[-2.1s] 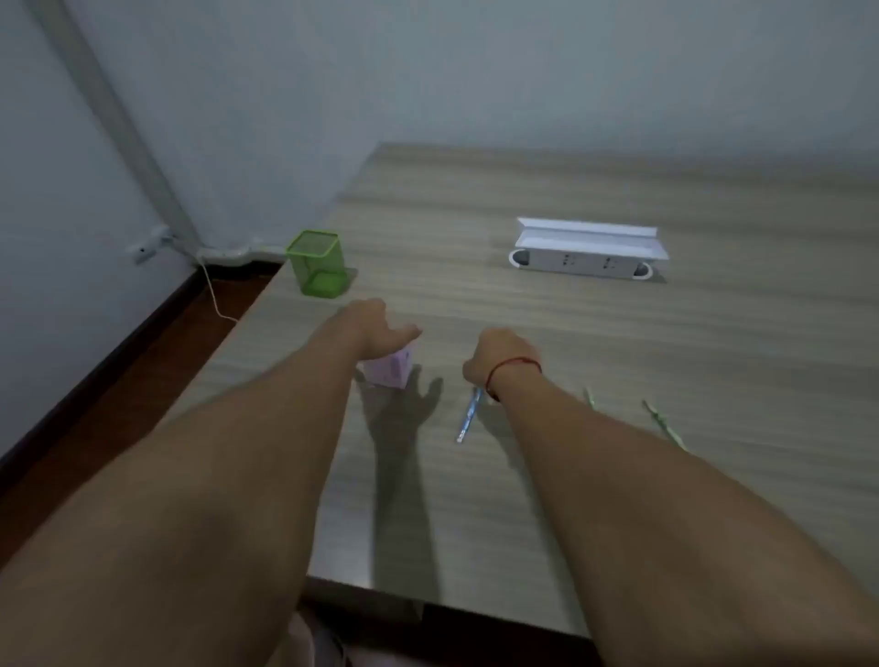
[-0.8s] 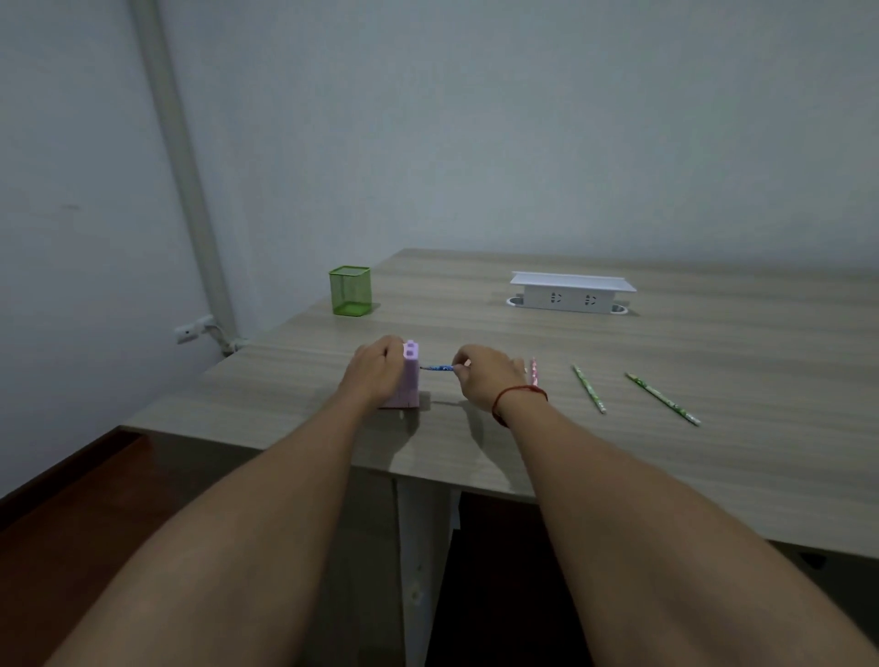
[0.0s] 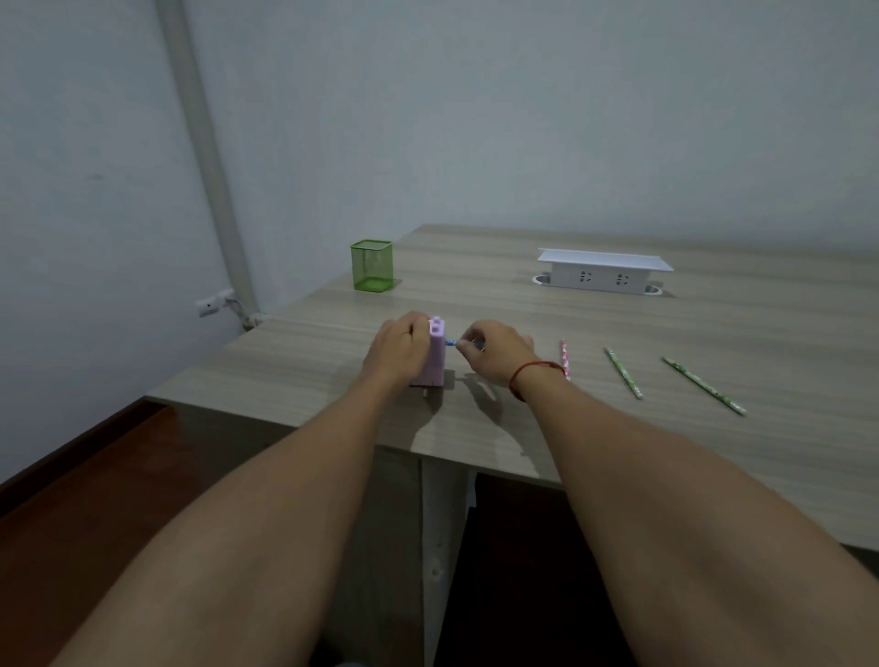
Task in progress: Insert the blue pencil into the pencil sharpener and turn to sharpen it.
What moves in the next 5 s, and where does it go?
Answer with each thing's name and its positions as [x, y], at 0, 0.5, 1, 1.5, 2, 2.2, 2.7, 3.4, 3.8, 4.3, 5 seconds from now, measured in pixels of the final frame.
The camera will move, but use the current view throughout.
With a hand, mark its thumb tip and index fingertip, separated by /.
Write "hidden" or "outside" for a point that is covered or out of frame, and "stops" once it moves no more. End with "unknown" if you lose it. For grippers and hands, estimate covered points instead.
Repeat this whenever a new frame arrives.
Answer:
pink crank pencil sharpener: [431, 355] [432, 353] [417, 354] [414, 352] [412, 349] stops
blue patterned pencil: [459, 344] [457, 342] [486, 333] stops
left hand: [414, 318]/[430, 329] [417, 319]/[432, 321] [380, 363]/[392, 363] [383, 363]/[388, 368] [367, 325]/[383, 317] [365, 332]/[381, 317] [377, 355]/[378, 356] [382, 361]/[381, 359] [369, 312]/[381, 303] [378, 368]/[380, 369] [382, 355]/[381, 352]
right hand: [459, 339]/[461, 343] [460, 335]/[459, 343] [431, 369]/[417, 304] [410, 384]/[403, 327] [408, 377]/[409, 322] [408, 373]/[411, 322] [410, 373]/[413, 325] [404, 369]/[407, 328] [410, 371]/[411, 320] [405, 375]/[406, 319] [404, 375]/[403, 323]

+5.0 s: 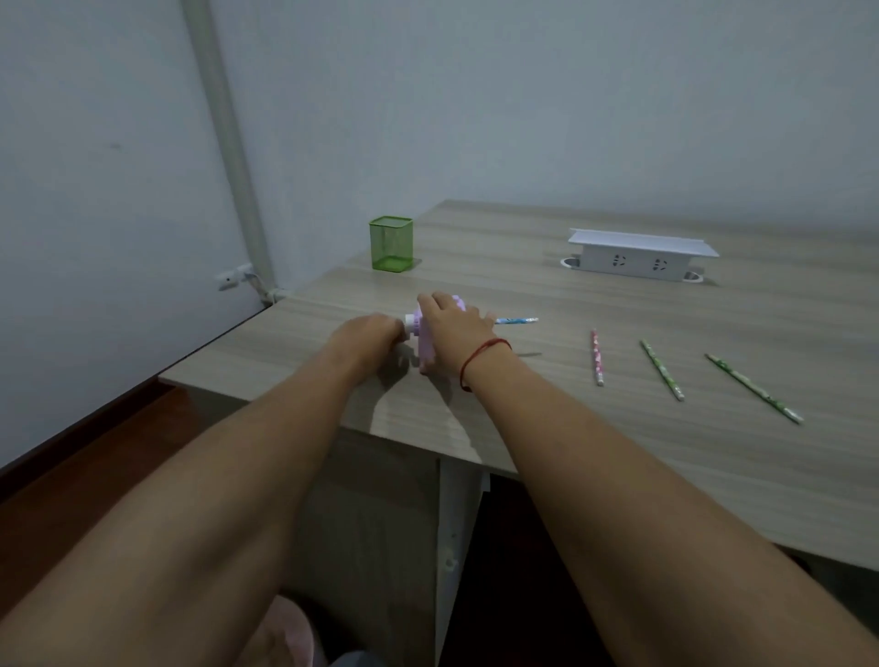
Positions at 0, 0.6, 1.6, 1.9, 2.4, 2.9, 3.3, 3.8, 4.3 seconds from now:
pink crank pencil sharpener: [431, 331] [431, 328] [434, 323] [431, 323] [432, 317] [430, 320] [433, 318] stops
left hand: [400, 342]/[400, 339] [391, 294]/[396, 287] [407, 351]/[408, 352] [398, 331]/[400, 325] [395, 311]/[402, 305] [402, 342]/[407, 342] [396, 317]/[396, 316] [395, 282]/[404, 279] [405, 332]/[407, 328]
right hand: [423, 364]/[424, 309] [425, 362]/[427, 303] [422, 355]/[427, 285] [424, 349]/[423, 300] [426, 346]/[428, 299] [421, 349]/[425, 296] [425, 345]/[425, 288] [429, 346]/[430, 293] [427, 345]/[429, 273]

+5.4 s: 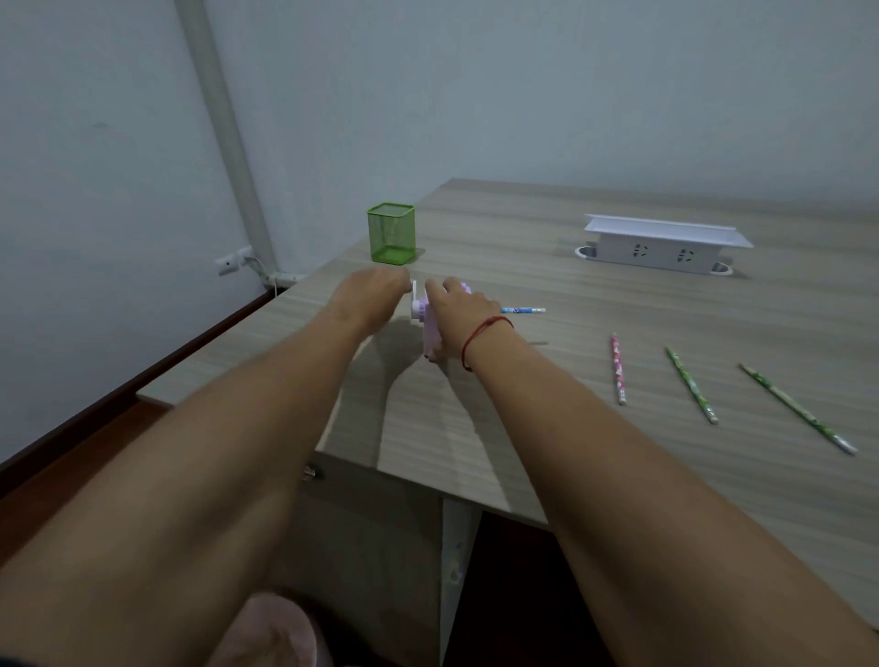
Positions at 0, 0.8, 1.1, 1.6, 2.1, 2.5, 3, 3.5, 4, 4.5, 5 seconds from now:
blue patterned pencil: [515, 311] [515, 311] [515, 311] [515, 311] [515, 311] [515, 311] [515, 311] [515, 311] [515, 311] [515, 311] [537, 313]
left hand: [389, 288]/[397, 285] [406, 327]/[391, 338] [408, 331]/[396, 343] [402, 339]/[402, 337] [395, 296]/[400, 292] [407, 345]/[401, 348] [399, 312]/[398, 312] [395, 318]/[397, 318] [408, 340]/[407, 342] [405, 338]/[401, 336] [438, 279]/[441, 302]
right hand: [438, 346]/[436, 293] [427, 354]/[432, 294] [428, 354]/[431, 292] [428, 348]/[430, 297] [430, 345]/[433, 288] [427, 339]/[429, 274] [429, 351]/[428, 286] [431, 345]/[434, 290] [432, 348]/[431, 290] [466, 320]/[454, 256] [493, 299]/[483, 298]

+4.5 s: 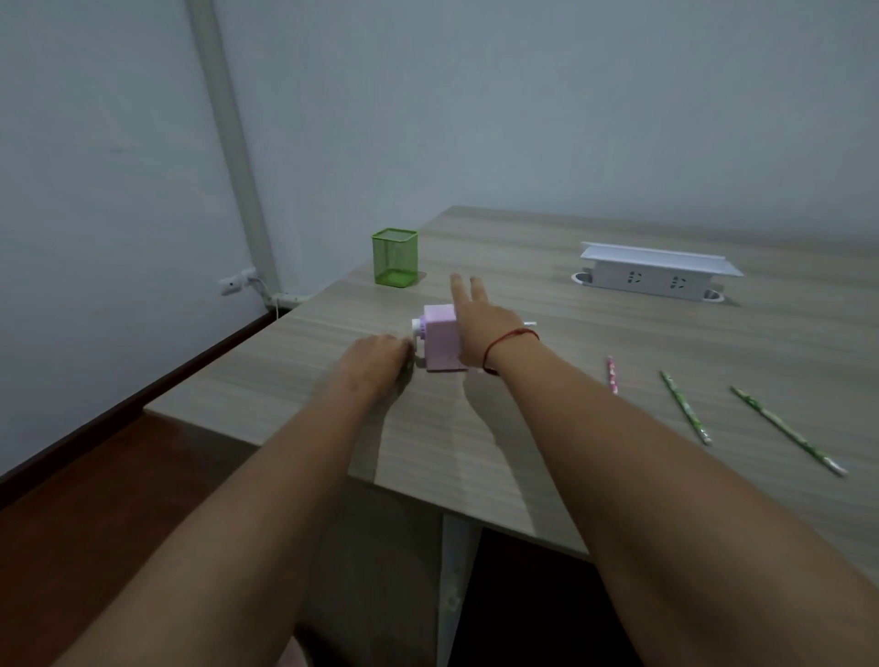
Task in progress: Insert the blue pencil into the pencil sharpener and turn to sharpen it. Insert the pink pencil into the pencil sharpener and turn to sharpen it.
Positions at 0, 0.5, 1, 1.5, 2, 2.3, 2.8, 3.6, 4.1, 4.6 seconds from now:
pink crank pencil sharpener: [444, 337] [452, 342] [448, 338] [482, 357] [494, 364] [494, 364] [495, 365] [495, 365] [496, 365] [475, 363]
blue patterned pencil: [526, 325] [542, 331] [560, 339] [592, 362] [572, 442] stops
pink patterned pencil: [614, 385] [614, 385] hidden hidden hidden [608, 384] [557, 364] [544, 361] [535, 359] [561, 354]
left hand: [406, 358]/[403, 357] [439, 302]/[442, 323] [434, 307]/[444, 322] [466, 324]/[475, 325] [474, 333]/[484, 324] [474, 330]/[483, 326] [478, 331]/[488, 330] [477, 332]/[484, 333] [478, 328]/[487, 337] [438, 383]/[451, 385]
right hand: [466, 341]/[455, 280] [493, 322]/[483, 321] [571, 324]/[567, 319] [581, 358]/[583, 349] [603, 374]/[602, 367] [623, 379]/[619, 373] [587, 364]/[585, 364] [572, 358]/[559, 356] [559, 355]/[543, 349] [494, 397]/[473, 316]

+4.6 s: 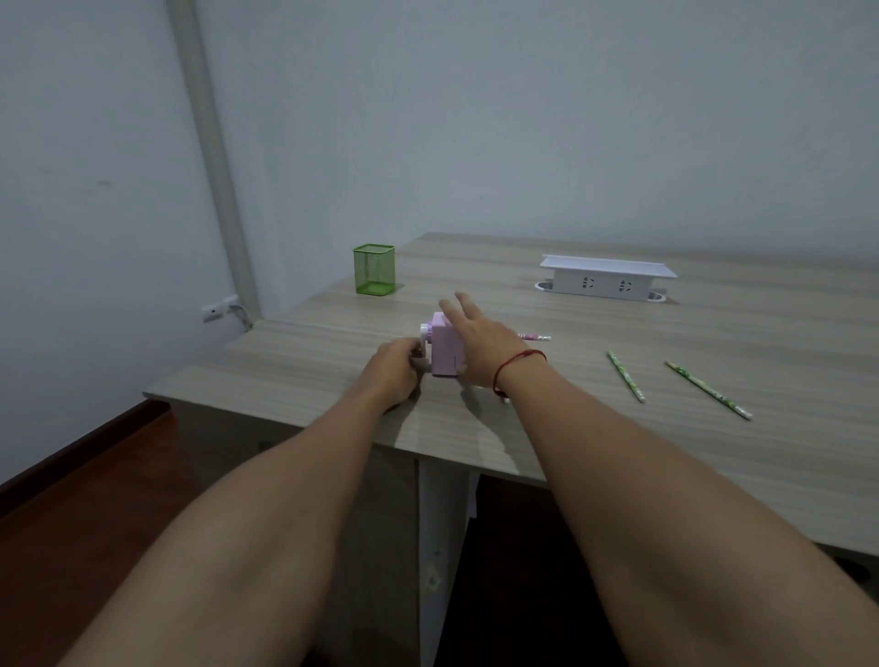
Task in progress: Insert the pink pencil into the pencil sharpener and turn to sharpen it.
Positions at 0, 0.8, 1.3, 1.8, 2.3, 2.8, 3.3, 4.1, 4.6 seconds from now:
left hand: [413, 363]/[425, 366] [413, 358]/[416, 365] [404, 305]/[415, 304] [398, 334]/[414, 323] [416, 369]/[416, 367] [401, 322]/[407, 320] [407, 318]/[410, 317] [411, 363]/[409, 369] [405, 345]/[410, 341]
right hand: [463, 371]/[442, 303] [445, 369]/[444, 320] [447, 351]/[444, 318] [433, 367]/[440, 313] [443, 355]/[441, 315] [438, 369]/[439, 314] [439, 357]/[441, 312] [431, 362]/[435, 312] [437, 357]/[436, 303]

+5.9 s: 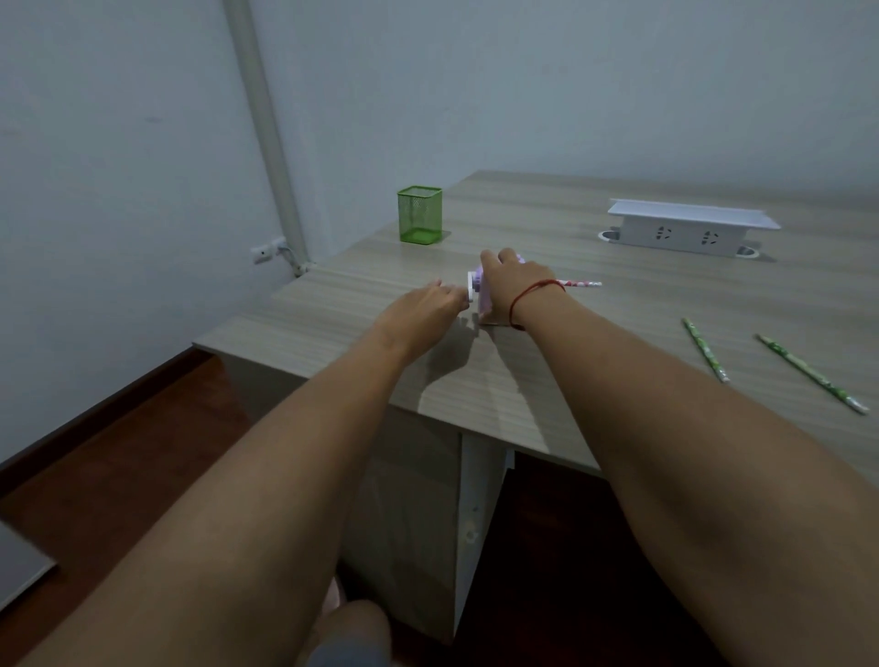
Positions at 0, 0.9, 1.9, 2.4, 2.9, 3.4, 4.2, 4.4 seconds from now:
left hand: [449, 298]/[459, 294] [445, 272]/[449, 273] [452, 255]/[457, 250] [460, 315]/[460, 311] [449, 283]/[453, 278] [455, 245]/[458, 243] [464, 302]/[463, 308] [463, 299]/[459, 298]
right hand: [484, 315]/[487, 266] [482, 313]/[483, 257] [481, 307]/[485, 254] [477, 298]/[484, 251] [476, 307]/[480, 263] [480, 278]/[486, 250] [479, 285]/[487, 254] [479, 299]/[485, 257]

